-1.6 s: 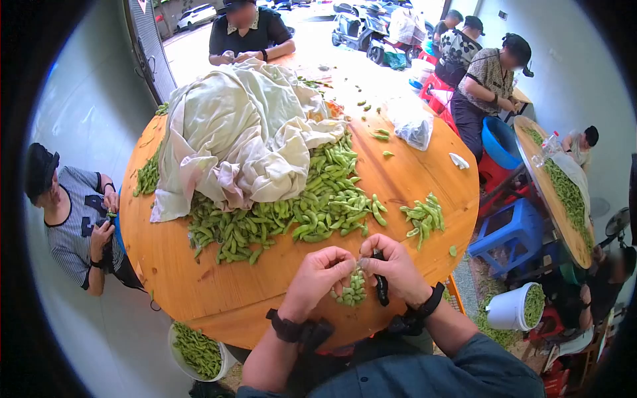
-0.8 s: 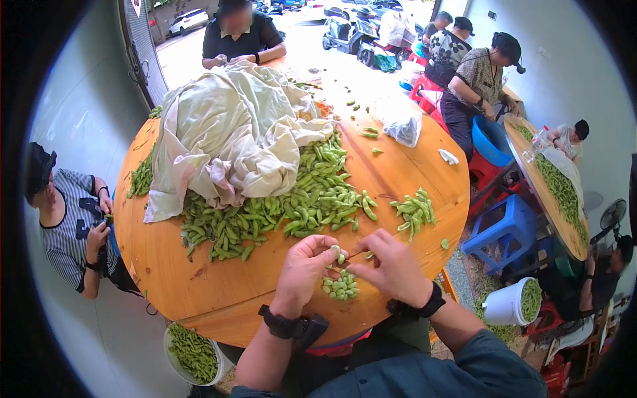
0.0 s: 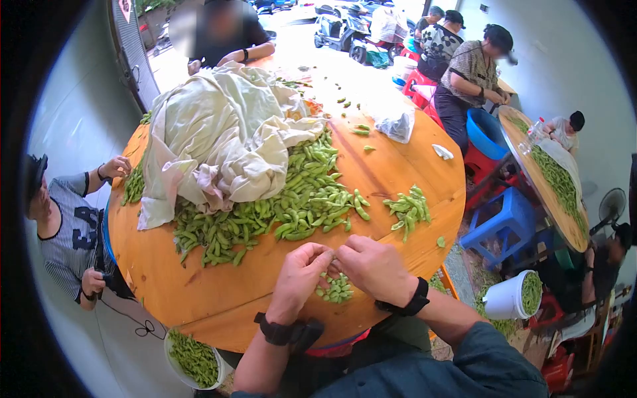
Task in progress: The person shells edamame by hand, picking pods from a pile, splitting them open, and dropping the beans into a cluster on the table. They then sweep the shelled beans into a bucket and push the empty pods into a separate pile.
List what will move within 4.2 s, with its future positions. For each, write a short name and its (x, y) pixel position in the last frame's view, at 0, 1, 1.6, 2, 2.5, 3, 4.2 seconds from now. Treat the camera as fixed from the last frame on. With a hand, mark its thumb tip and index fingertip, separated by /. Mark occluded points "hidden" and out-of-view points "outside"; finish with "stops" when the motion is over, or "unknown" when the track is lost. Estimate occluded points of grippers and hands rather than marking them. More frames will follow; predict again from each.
green edamame pod: (331, 259) (372, 249) (363, 256) hidden hidden hidden hidden
short green edamame pod: (347, 225) (347, 225) (347, 225) (347, 225) (351, 234) (343, 255) (352, 255)
left hand: (332, 253)/(335, 255) (332, 253)/(335, 250) (318, 248)/(322, 241) (315, 248)/(321, 243) (326, 252)/(328, 246) (332, 253)/(329, 246) (349, 260)/(345, 255)
right hand: (339, 264)/(349, 259) (401, 230)/(398, 224) (370, 248)/(368, 238) (375, 245)/(379, 240) (358, 234)/(359, 227) (374, 242)/(372, 231) (366, 258)/(360, 248)

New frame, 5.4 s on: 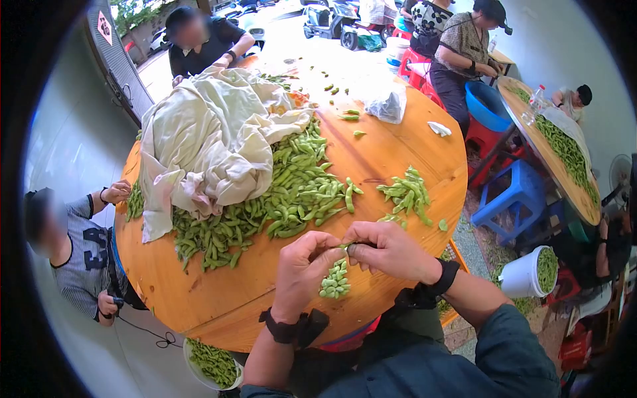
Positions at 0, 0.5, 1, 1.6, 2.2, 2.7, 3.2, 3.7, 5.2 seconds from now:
small black shelling knife: (360, 246) (356, 241) (356, 245) (356, 249) hidden hidden hidden hidden (368, 263)
long green edamame pod: (349, 200) (349, 200) (349, 200) (349, 200) (349, 200) (349, 200) (350, 196) (341, 226) (332, 236)
left hand: (340, 248)/(337, 245) (324, 239)/(332, 245) (326, 238)/(332, 245) (332, 242)/(337, 261) (323, 238)/(334, 253) (331, 252)/(322, 252) (333, 252)/(325, 249) (328, 240)/(325, 225) (329, 247)/(326, 239)
right hand: (349, 250)/(346, 251) (343, 248)/(343, 240) (340, 249)/(342, 238) (342, 257)/(346, 246) (334, 245)/(343, 240) (356, 220)/(373, 206) (357, 209)/(365, 200) (360, 226)/(363, 219) (342, 239)/(337, 240)

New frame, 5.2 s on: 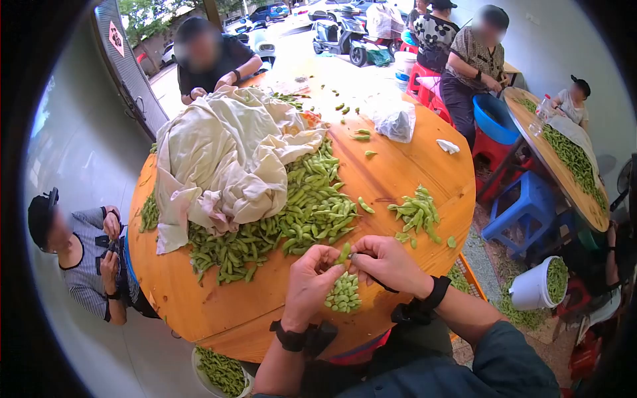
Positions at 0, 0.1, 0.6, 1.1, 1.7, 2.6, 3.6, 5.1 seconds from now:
small black shelling knife: (378, 280) (380, 280) (358, 256) (385, 285) hidden hidden hidden (375, 292)
long green edamame pod: (344, 254) (345, 254) (347, 255) (350, 257) (353, 266) (338, 282) (341, 274) (336, 272)
left hand: (341, 264)/(338, 257) (343, 265)/(338, 258) (346, 269)/(338, 264) (341, 267)/(337, 262) (350, 274)/(343, 272) (321, 276)/(318, 287) (333, 287)/(334, 288) (330, 281)/(330, 279)
right hand: (354, 257)/(349, 258) (355, 256)/(350, 260) (354, 256)/(350, 250) (355, 261)/(349, 264) (352, 266)/(352, 269) (342, 285)/(338, 275) (340, 284)/(349, 284) (340, 276)/(340, 283)

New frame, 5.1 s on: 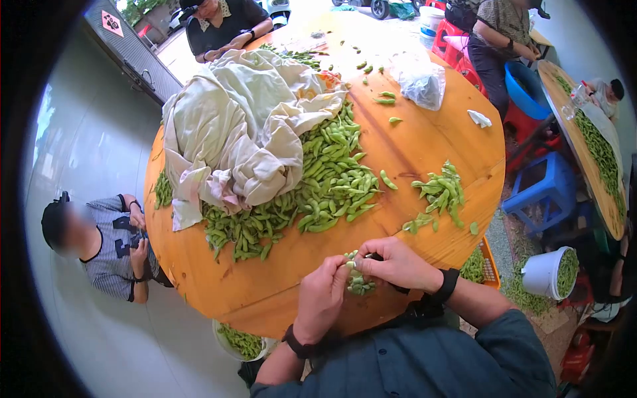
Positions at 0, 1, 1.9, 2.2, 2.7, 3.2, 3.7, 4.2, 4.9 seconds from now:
small black shelling knife: (390, 281) (389, 281) (382, 263) (380, 263) (380, 270) hidden hidden hidden hidden
long green edamame pod: (351, 264) (354, 274) (351, 271) (350, 271) (352, 276) (352, 270) (351, 269) (412, 225) hidden
left hand: (345, 267)/(346, 264) (348, 280)/(345, 273) (342, 264)/(350, 267) (338, 266)/(348, 267) (344, 273)/(351, 272) (346, 266)/(356, 272) (347, 265)/(360, 278) (330, 266)/(328, 258) (350, 253)/(352, 242)
right hand: (356, 262)/(355, 268) (359, 272)/(355, 275) (366, 270)/(362, 265) (367, 270)/(364, 263) (359, 278)/(350, 261) (357, 282)/(361, 270) (359, 280)/(366, 274) (417, 213)/(421, 201) (373, 264)/(373, 252)

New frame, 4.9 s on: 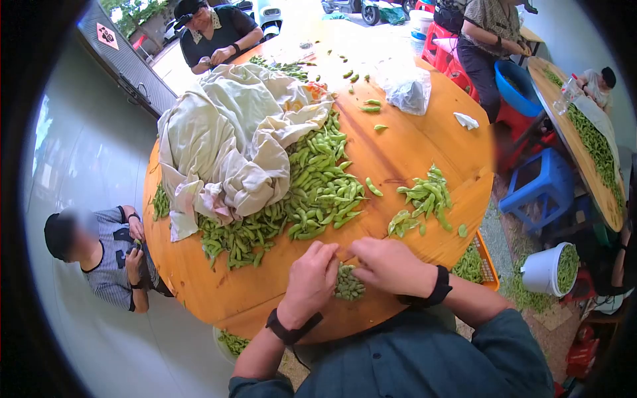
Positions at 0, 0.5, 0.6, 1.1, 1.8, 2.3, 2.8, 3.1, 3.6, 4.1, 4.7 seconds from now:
small black shelling knife: hidden hidden hidden (371, 259) (365, 266) (362, 268) (365, 266) (362, 267) (359, 270) (356, 265) (358, 263)
green edamame pod: hidden (333, 225) (333, 231) (348, 260) (352, 267) (352, 271) (348, 270) (346, 270) (341, 271) (347, 266) (396, 222)
left hand: (336, 259)/(338, 248) (337, 237)/(335, 229) (333, 240)/(332, 235) (340, 260)/(341, 259) (346, 271)/(345, 268) (346, 273)/(343, 272) (344, 271)/(341, 267) (338, 269)/(340, 274) (333, 263)/(339, 261) (342, 265)/(349, 263) (320, 260)/(320, 253)
right hand: (359, 269)/(359, 258) (398, 232)/(393, 223) (391, 236)/(386, 226) (366, 262)/(360, 247) (363, 269)/(359, 257) (362, 273)/(357, 265) (359, 269)/(354, 267) (356, 274)/(356, 269) (351, 273)/(355, 269) (352, 270)/(355, 259) (402, 226)/(405, 218)

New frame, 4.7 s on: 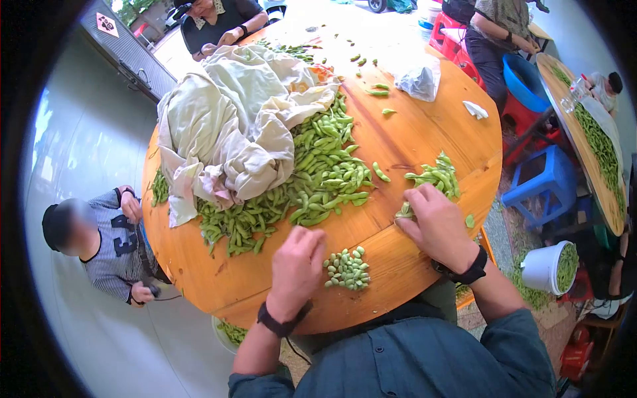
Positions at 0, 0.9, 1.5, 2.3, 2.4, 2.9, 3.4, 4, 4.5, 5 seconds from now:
left hand: (325, 247)/(325, 239) (339, 253)/(337, 249) (347, 257)/(341, 254) (349, 263)/(341, 257) (347, 262)/(339, 256) (337, 257)/(346, 259) (333, 254)/(341, 257) (352, 257)/(345, 253) (339, 249)/(337, 243) (349, 260)/(340, 252)
right hand: (411, 213)/(414, 206) (358, 252)/(351, 242) (361, 250)/(356, 245) (361, 250)/(357, 250) (360, 249)/(358, 247) (357, 257)/(353, 257) (353, 248)/(348, 245) (353, 255)/(354, 254) (351, 256)/(351, 252) (350, 248)/(350, 256)

